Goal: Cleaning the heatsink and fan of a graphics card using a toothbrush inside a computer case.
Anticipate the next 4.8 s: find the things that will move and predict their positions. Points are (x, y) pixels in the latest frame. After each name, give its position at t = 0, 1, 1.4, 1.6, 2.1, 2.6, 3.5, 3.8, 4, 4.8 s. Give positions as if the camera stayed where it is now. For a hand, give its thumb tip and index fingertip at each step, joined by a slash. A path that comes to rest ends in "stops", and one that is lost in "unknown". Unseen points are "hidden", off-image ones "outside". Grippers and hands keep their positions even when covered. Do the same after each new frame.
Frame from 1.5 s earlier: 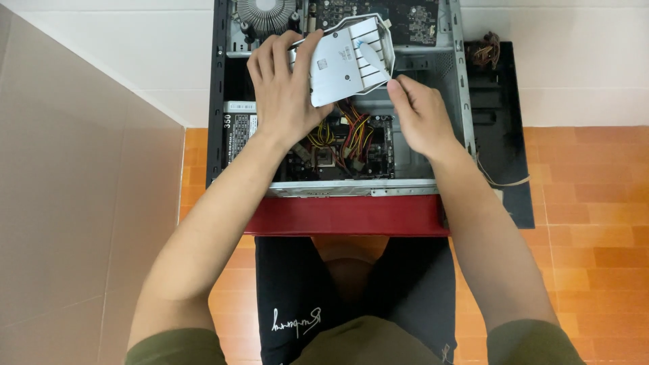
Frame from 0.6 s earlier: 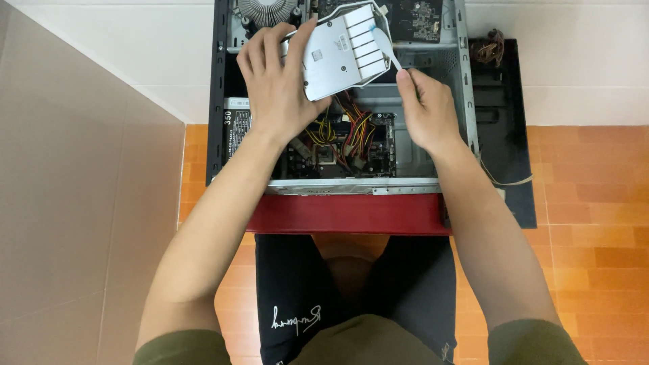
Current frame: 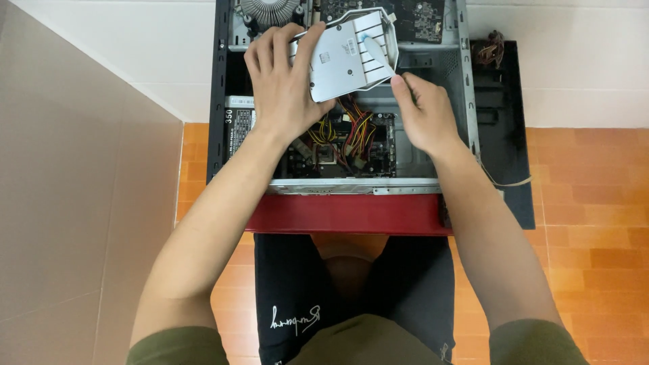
right hand: (396, 81)/(407, 109) (388, 90)/(396, 109) (387, 92)/(395, 111) (390, 88)/(396, 107) stops

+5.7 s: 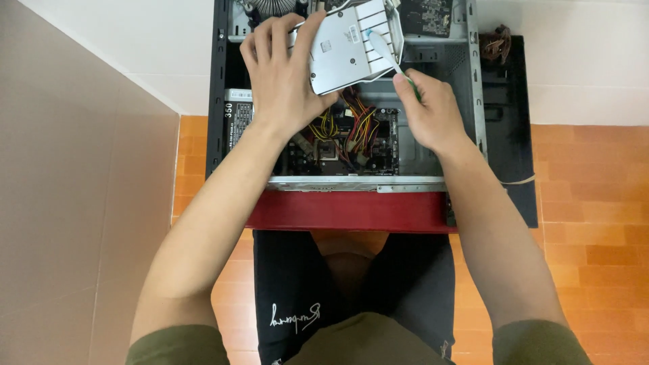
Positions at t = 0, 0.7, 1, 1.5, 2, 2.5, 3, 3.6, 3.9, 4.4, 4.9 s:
green and white toothbrush: (399, 71) (399, 72) (399, 72) (397, 73) (393, 75) (398, 73) (396, 75) (396, 74) (393, 76) (388, 82) (393, 77)
right hand: (400, 78)/(409, 104) (399, 80)/(407, 105) (398, 79)/(408, 106) (397, 81)/(407, 108) (395, 82)/(406, 108) (397, 80)/(407, 106) (396, 80)/(405, 108) (395, 81)/(405, 109) (393, 84)/(405, 109) (390, 89)/(401, 112) (394, 84)/(406, 110)

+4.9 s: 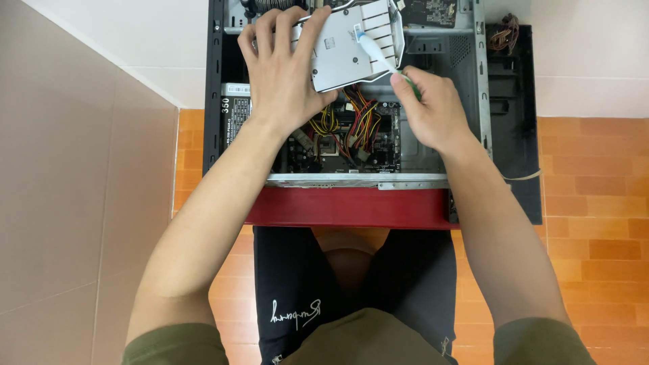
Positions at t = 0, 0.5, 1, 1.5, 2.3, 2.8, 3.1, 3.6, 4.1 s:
silver graphics card heatsink with white shroud: (339, 44) (345, 51) (365, 89) (374, 82) (358, 77) stops
green and white toothbrush: (396, 71) (402, 69) (418, 71) (438, 59) (425, 62) (404, 79) (407, 76) (401, 74) (398, 75)
left hand: (327, 87)/(324, 7) (328, 94)/(334, 15) (337, 109)/(381, 65) (343, 90)/(388, 50) (356, 73)/(340, 53) (350, 76)/(336, 56) (347, 77)/(335, 56) (344, 80)/(336, 56) (340, 83)/(335, 57)
right hand: (396, 78)/(409, 105) (400, 74)/(407, 101) (382, 90)/(413, 87) (383, 89)/(424, 91) (383, 95)/(417, 94) (396, 80)/(408, 111) (398, 73)/(412, 112) (397, 72)/(406, 114) (397, 74)/(403, 113)

